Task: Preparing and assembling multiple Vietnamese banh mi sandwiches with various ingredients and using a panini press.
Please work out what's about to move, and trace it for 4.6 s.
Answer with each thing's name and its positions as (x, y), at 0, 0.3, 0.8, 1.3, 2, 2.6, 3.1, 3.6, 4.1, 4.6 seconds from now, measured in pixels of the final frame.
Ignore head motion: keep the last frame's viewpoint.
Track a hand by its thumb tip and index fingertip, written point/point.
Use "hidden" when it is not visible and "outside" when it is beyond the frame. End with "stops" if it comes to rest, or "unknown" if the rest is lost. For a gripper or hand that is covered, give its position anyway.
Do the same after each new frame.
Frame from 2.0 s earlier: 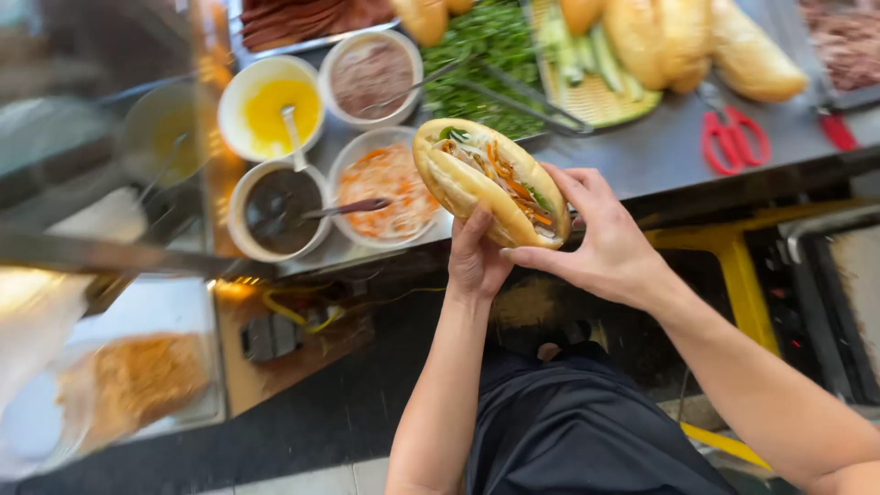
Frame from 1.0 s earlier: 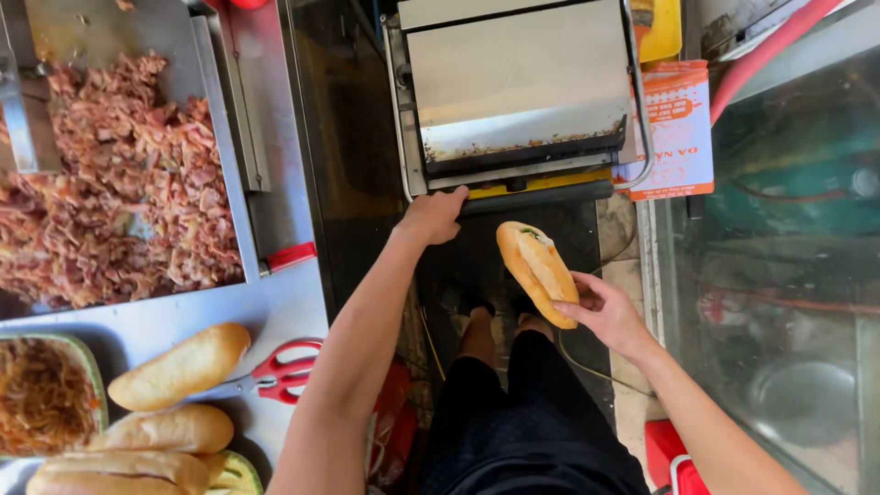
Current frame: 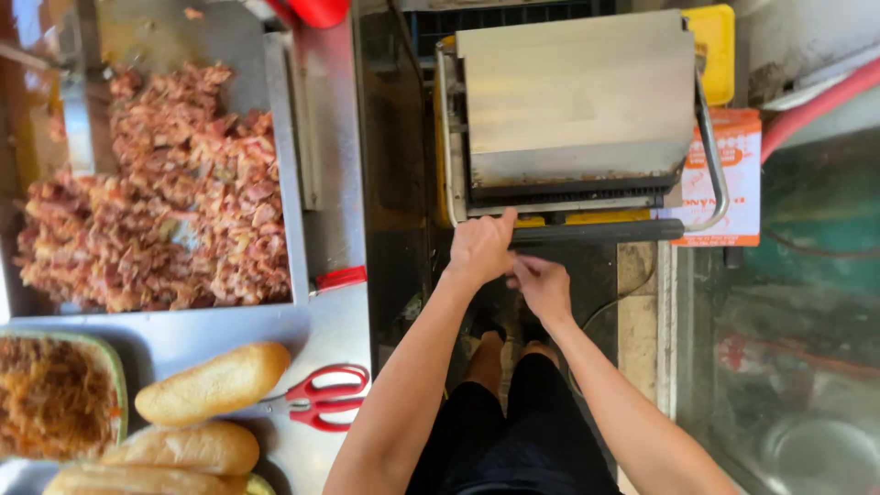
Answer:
filled banh mi baguette: (131, 484) (131, 484) outside outside outside outside outside outside outside outside
steel panini press lid: (575, 110) (545, 122) stops
left hand: (508, 254)/(504, 229) (416, 310)/(405, 279) outside outside outside outside outside outside outside outside
right hand: (516, 267)/(512, 263) (458, 288)/(453, 283) (190, 472)/(174, 464) outside outside outside outside outside outside outside

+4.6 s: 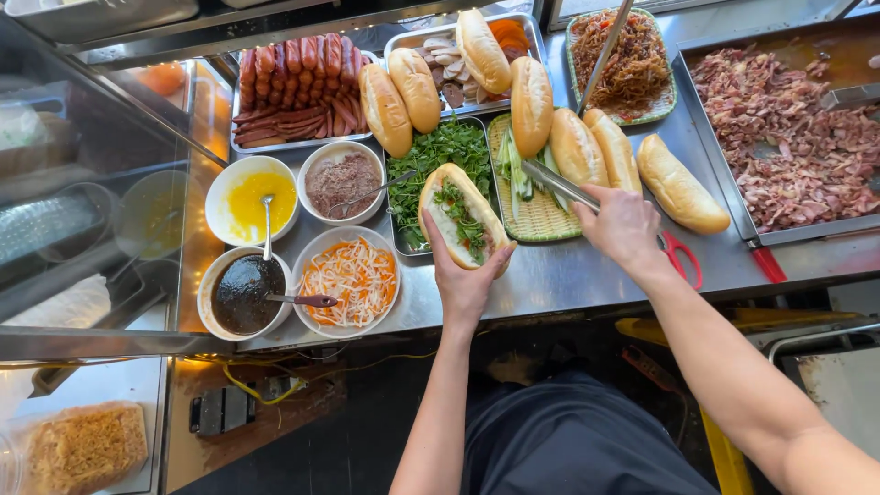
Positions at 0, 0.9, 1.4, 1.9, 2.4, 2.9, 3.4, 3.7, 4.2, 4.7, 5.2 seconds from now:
filled banh mi baguette: (463, 220) (465, 194) (343, 192) (365, 162) (407, 118) (393, 121) (436, 101) (435, 111) (428, 115) (244, 187) (244, 184)
metal tongs: (564, 188) (550, 238) (450, 111) (468, 90) (461, 69) (473, 31) (547, 23) (527, 40) (513, 101) (327, 107) (197, 193)
cucumber slice: hidden (463, 194) (345, 202) (366, 172) (413, 137) (402, 140) (446, 129) (444, 140) hidden hidden hidden
pork roll slice: hidden hidden hidden hidden (396, 104) (387, 105) (427, 84) (425, 92) hidden hidden hidden
orange-edged pork slice: hidden hidden hidden hidden hidden hidden hidden hidden (442, 143) (263, 206) (270, 207)
left hand: (523, 253)/(425, 209) (523, 238)/(432, 183) (411, 216)/(288, 204) (422, 197)/(330, 155) (455, 155)/(371, 110) (434, 157)/(358, 113) (483, 136)/(401, 91) (483, 146)/(400, 102) (468, 165)/(397, 104) (307, 217)/(200, 201) (303, 205)/(209, 193)
right hand: (579, 210)/(581, 193) (582, 266)/(579, 241) (489, 140)/(476, 110) (489, 108)/(487, 92) (488, 104)/(489, 81) (487, 49)/(490, 35) (568, 62)/(572, 35) (544, 60)/(544, 55) (572, 122)/(563, 108) (361, 117)/(374, 111) (300, 212)/(295, 188)

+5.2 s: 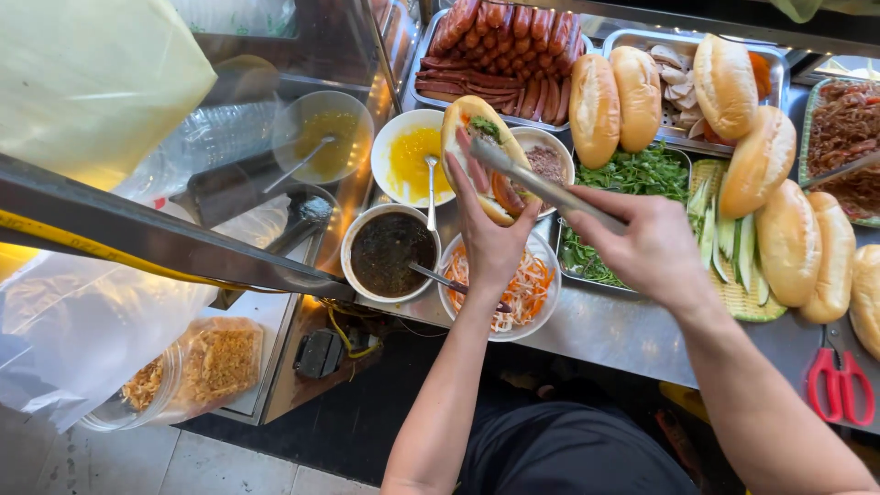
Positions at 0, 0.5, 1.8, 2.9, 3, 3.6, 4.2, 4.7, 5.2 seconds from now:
filled banh mi baguette: (488, 158) (440, 271) (492, 310) (476, 333) (453, 347) (366, 409) (377, 323) (394, 364) (375, 376)
metal tongs: (547, 187) (572, 279) (600, 348) (653, 267) (641, 266) (652, 275) stops
sauce ladle with brown handle: (440, 279) (440, 279) (440, 279) (440, 279) (440, 279) (440, 241) (528, 236) (558, 270) (510, 275)
orange-edged pork slice: (505, 193) (457, 293) hidden hidden hidden hidden hidden hidden hidden
red sausage strip: (472, 159) (421, 273) (472, 304) (454, 329) (431, 343) (347, 408) (357, 318) (356, 343) (355, 373)
bunch of pickled carrot and daikon: hidden hidden (500, 337) (479, 332) (458, 350) (372, 410) (384, 325) (397, 360) (382, 379)
left hand: (542, 203)/(446, 153) (492, 308)/(391, 281) (515, 372)/(447, 298) (497, 394)/(423, 326) (476, 398)/(401, 344) (385, 461)/(322, 409) (384, 374)/(333, 315) (400, 424)/(340, 337) (381, 445)/(331, 366)
right hand: (576, 224)/(570, 192) (613, 311)/(602, 279) (636, 443)/(643, 383) (672, 311)/(691, 292) (658, 307)/(674, 285) (445, 282)/(441, 268) (584, 271)/(575, 263) (647, 348)/(634, 321) (561, 342)/(548, 325)

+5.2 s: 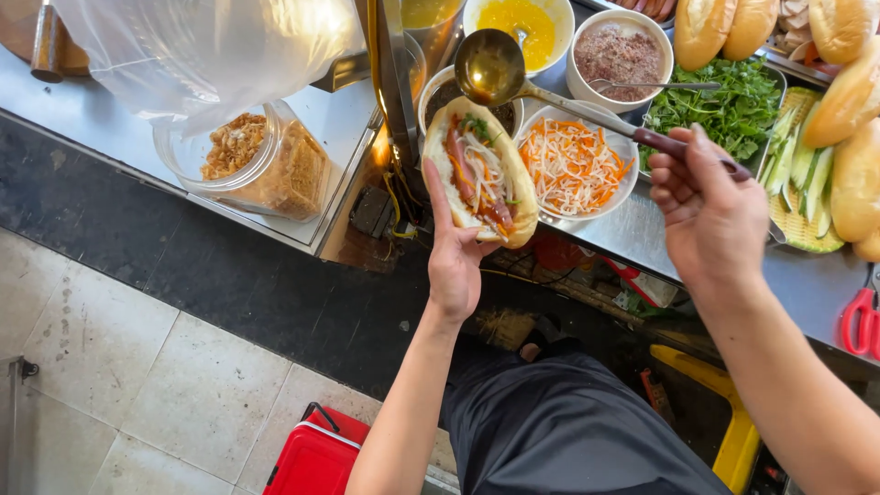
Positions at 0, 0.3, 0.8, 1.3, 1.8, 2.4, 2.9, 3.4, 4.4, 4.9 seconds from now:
filled banh mi baguette: (480, 172) (467, 201) (684, 173) outside outside outside outside hidden hidden hidden
sauce ladle with brown handle: (612, 122) (528, 149) (527, 142) stops
red sausage strip: (461, 165) (448, 194) (681, 157) hidden hidden hidden hidden hidden hidden hidden
bunch of pickled carrot and daikon: (487, 176) (473, 205) (703, 175) outside hidden hidden hidden hidden hidden hidden
left hand: (476, 239)/(432, 161) (466, 256)/(419, 188) (678, 208)/(646, 140) outside outside (849, 492)/(854, 482) outside (840, 483)/(840, 480) outside outside
right hand: (701, 140)/(679, 135) (548, 180)/(556, 161) (735, 204)/(718, 169) outside outside outside outside outside/(783, 494) outside outside

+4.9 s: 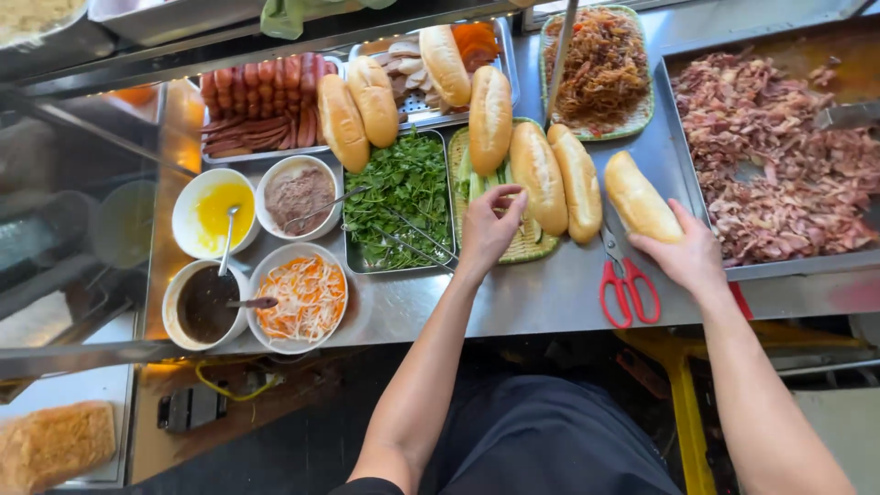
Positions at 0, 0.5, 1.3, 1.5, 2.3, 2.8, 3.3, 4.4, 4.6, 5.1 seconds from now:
filled banh mi baguette: (642, 201) (646, 209) (603, 217) (532, 246) (311, 320) (364, 260) (360, 262) (351, 250) (370, 255) (379, 259)
metal tongs: (417, 241) (417, 241) (417, 241) (417, 241) (431, 202) (440, 205) (416, 213) (407, 302) (398, 312) (501, 249)
bunch of green herbs: hidden hidden hidden hidden hidden (375, 194) (336, 191) (321, 272) (358, 259) (369, 263)
left hand: (524, 198)/(523, 193) (604, 203)/(594, 152) (569, 241)/(546, 194) (516, 280)/(532, 262) (323, 365)/(278, 324) (392, 291)/(328, 260) (390, 285)/(316, 267) (390, 284)/(300, 269) (407, 289)/(319, 266) (412, 301)/(336, 269)
right hand: (635, 242)/(673, 205) (713, 192)/(670, 218) (644, 194)/(656, 151) (568, 220)/(576, 179) (452, 237)/(466, 210) (464, 237)/(462, 204) (435, 252)/(441, 218) (428, 342)/(433, 295) (425, 340)/(416, 308) (521, 277)/(522, 250)

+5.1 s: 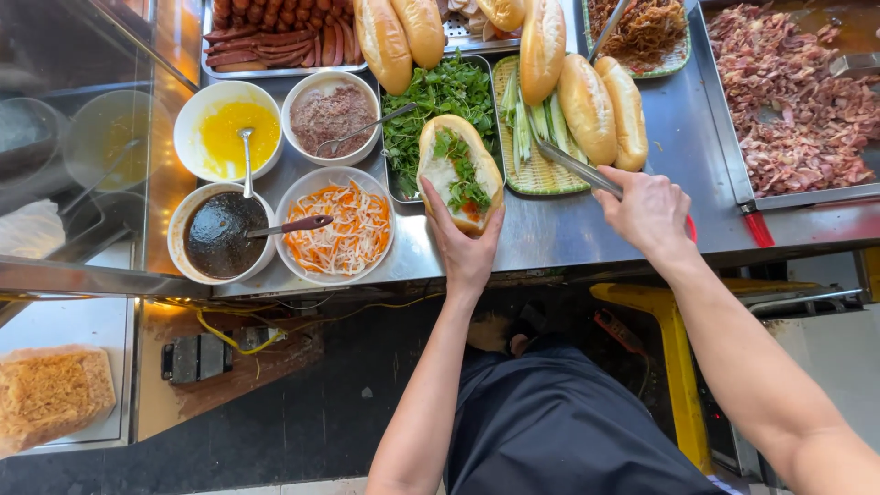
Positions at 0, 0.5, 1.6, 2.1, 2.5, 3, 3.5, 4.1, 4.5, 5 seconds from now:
filled banh mi baguette: (459, 173) (456, 141) (456, 64) (450, 68) (454, 51) (432, 63) (398, 66) (301, 86) (212, 132) (204, 110)
metal tongs: (580, 168) (549, 188) (527, 25) outside outside outside outside (385, 70) (316, 27) (288, 40)
bunch of green herbs: (461, 170) (453, 138) (461, 82) (454, 85) (459, 66) (439, 83) (408, 87) (302, 101) (219, 146) (212, 124)
cucumber slice: hidden (454, 135) (459, 74) (451, 80) (458, 62) hidden hidden hidden hidden hidden
pork roll slice: hidden hidden (455, 36) (449, 38) (453, 21) (428, 29) (392, 36) (284, 54) (192, 98) (183, 82)
orange-edged pork slice: hidden hidden hidden hidden outside (436, 75) (405, 78) (295, 75) (205, 122) (196, 100)
brown pork slice: hidden hidden hidden hidden hidden hidden outside (313, 98) (231, 149) (222, 126)
left hand: (506, 211)/(421, 177) (510, 181)/(419, 150) (500, 112)/(416, 55) (485, 119)/(410, 67) (491, 100)/(417, 47) (473, 111)/(390, 65) (443, 111)/(356, 69) (359, 118)/(253, 99) (278, 159)/(171, 151) (270, 138)/(160, 124)
right hand: (600, 195)/(599, 169) (573, 231)/(573, 186) (561, 53)/(554, 19) outside (602, 24)/outside outside (553, 3)/outside (426, 83)/(403, 53) (337, 30)/(328, 9) (317, 64)/(313, 45)

